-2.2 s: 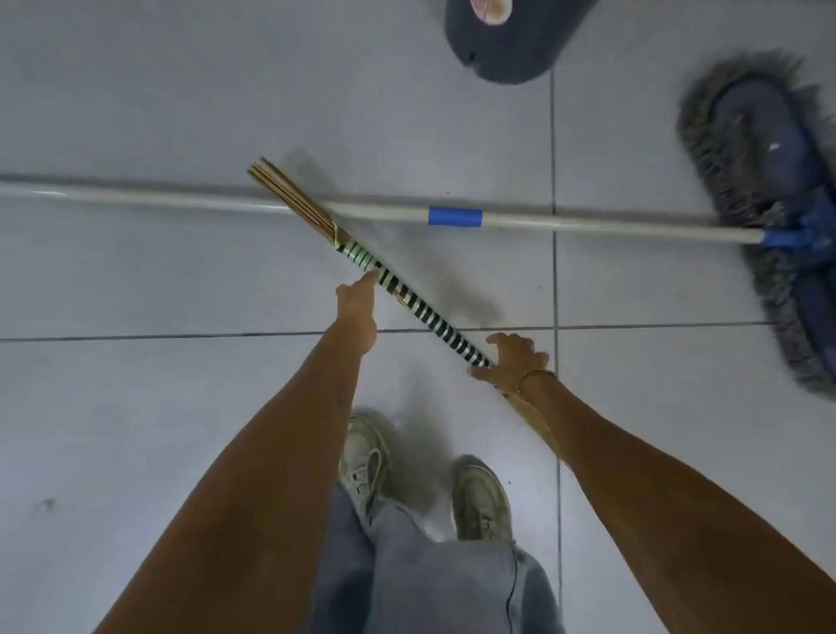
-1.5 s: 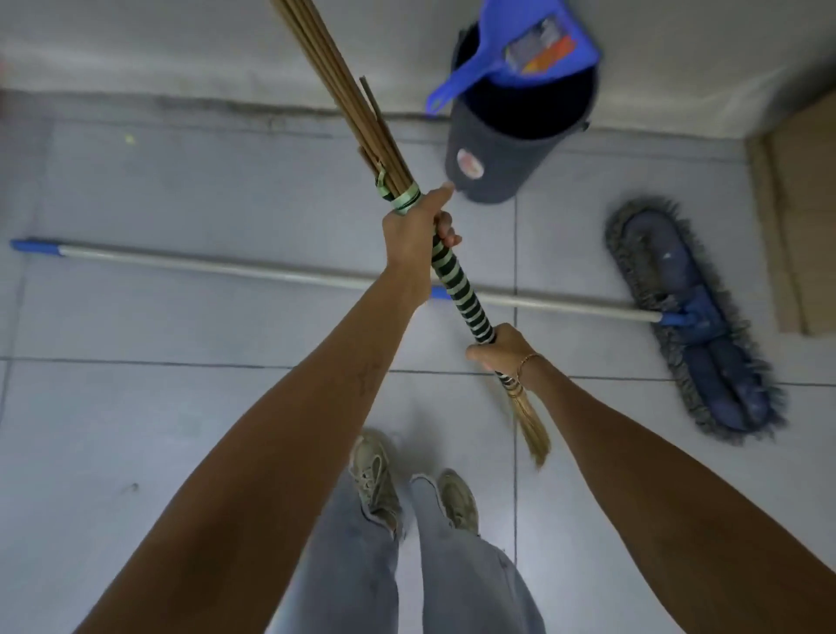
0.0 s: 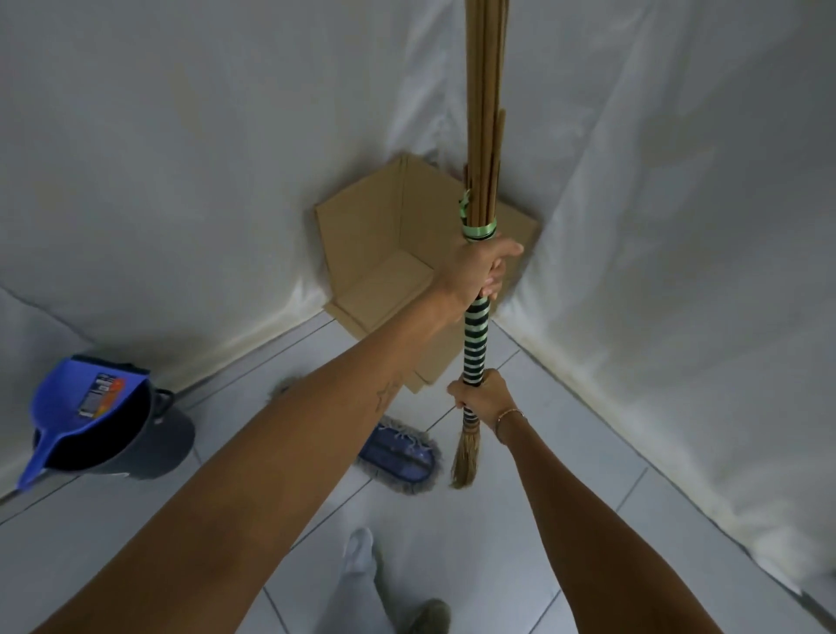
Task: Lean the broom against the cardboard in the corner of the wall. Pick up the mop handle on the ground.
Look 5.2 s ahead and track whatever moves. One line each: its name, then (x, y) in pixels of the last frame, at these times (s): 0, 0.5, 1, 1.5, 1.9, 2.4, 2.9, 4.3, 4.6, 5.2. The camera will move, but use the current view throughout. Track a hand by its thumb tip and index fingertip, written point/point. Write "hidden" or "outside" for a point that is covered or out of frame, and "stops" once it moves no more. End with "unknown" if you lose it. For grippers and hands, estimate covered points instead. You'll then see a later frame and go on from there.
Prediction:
straw broom with striped grip: (475, 327) (486, 246) (488, 198) (458, 168) (434, 168) (411, 197) (406, 216) (403, 199) stops
left hand: (517, 256)/(494, 266) (532, 134)/(516, 137) (539, 85)/(532, 81) (509, 46)/(504, 46) (467, 49)/(463, 62) (421, 109)/(413, 114) (412, 143)/(404, 141) (420, 213)/(395, 213) (402, 278)/(369, 280) (327, 539)/(280, 561)
right hand: (452, 390)/(457, 398) (471, 273)/(477, 275) (482, 205)/(489, 204) (468, 163)/(475, 166) (443, 160)/(449, 166) (405, 185)/(408, 187) (405, 190)/(406, 196) (467, 213)/(462, 204) (429, 265)/(415, 256) (365, 457)/(355, 441)

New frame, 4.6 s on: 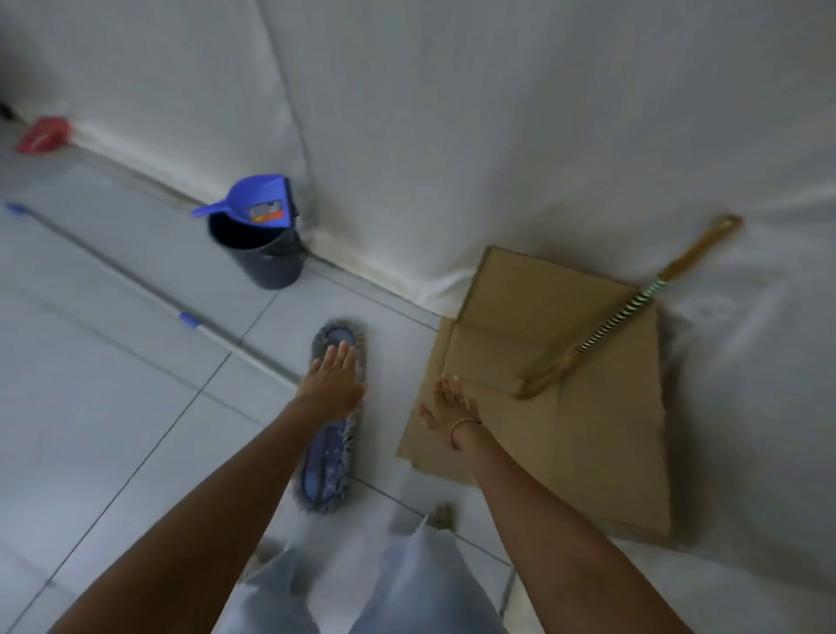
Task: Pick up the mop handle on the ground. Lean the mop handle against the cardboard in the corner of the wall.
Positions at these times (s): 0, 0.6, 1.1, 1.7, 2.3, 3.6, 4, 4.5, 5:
blue flat mop with white handle: (189, 320) (189, 320) (189, 320) (189, 320) (189, 320) (110, 235) (73, 173) (158, 224) (295, 253)
left hand: (364, 379)/(350, 343) (39, 439)/(30, 407) outside outside (10, 217)/(34, 235) outside outside outside outside
right hand: (417, 402)/(439, 379) (147, 438)/(187, 418) (78, 328)/(122, 328) (40, 251)/(83, 260) (104, 262)/(133, 270) (107, 250)/(110, 249) (76, 175)/(63, 174) (149, 218)/(137, 224) (282, 238)/(271, 246)

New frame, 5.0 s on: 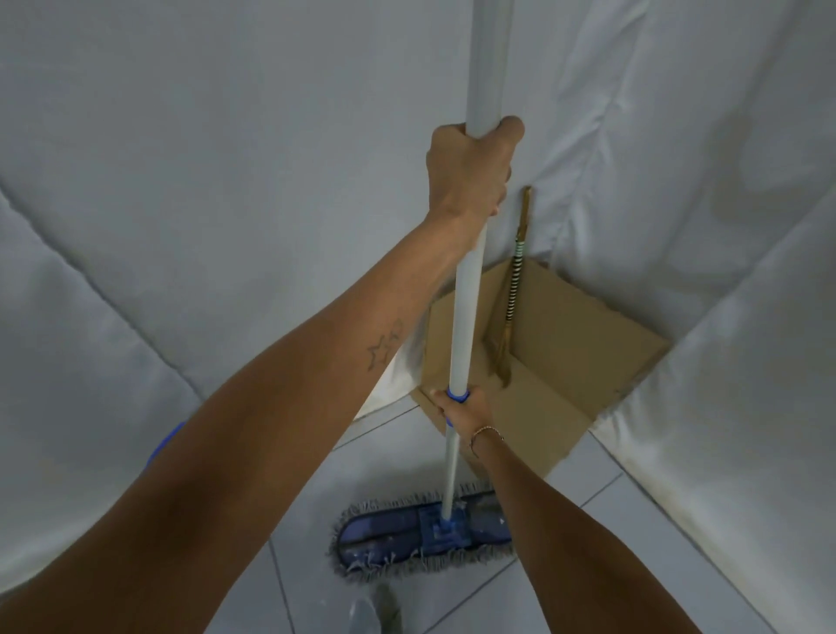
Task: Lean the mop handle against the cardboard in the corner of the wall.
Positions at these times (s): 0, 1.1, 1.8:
blue flat mop with white handle: (458, 390) (510, 255) (493, 265)
left hand: (512, 138)/(500, 156) (533, 92)/(532, 100) (504, 132)/(505, 141)
right hand: (433, 393)/(441, 404) (497, 265)/(502, 267) (481, 278)/(486, 279)

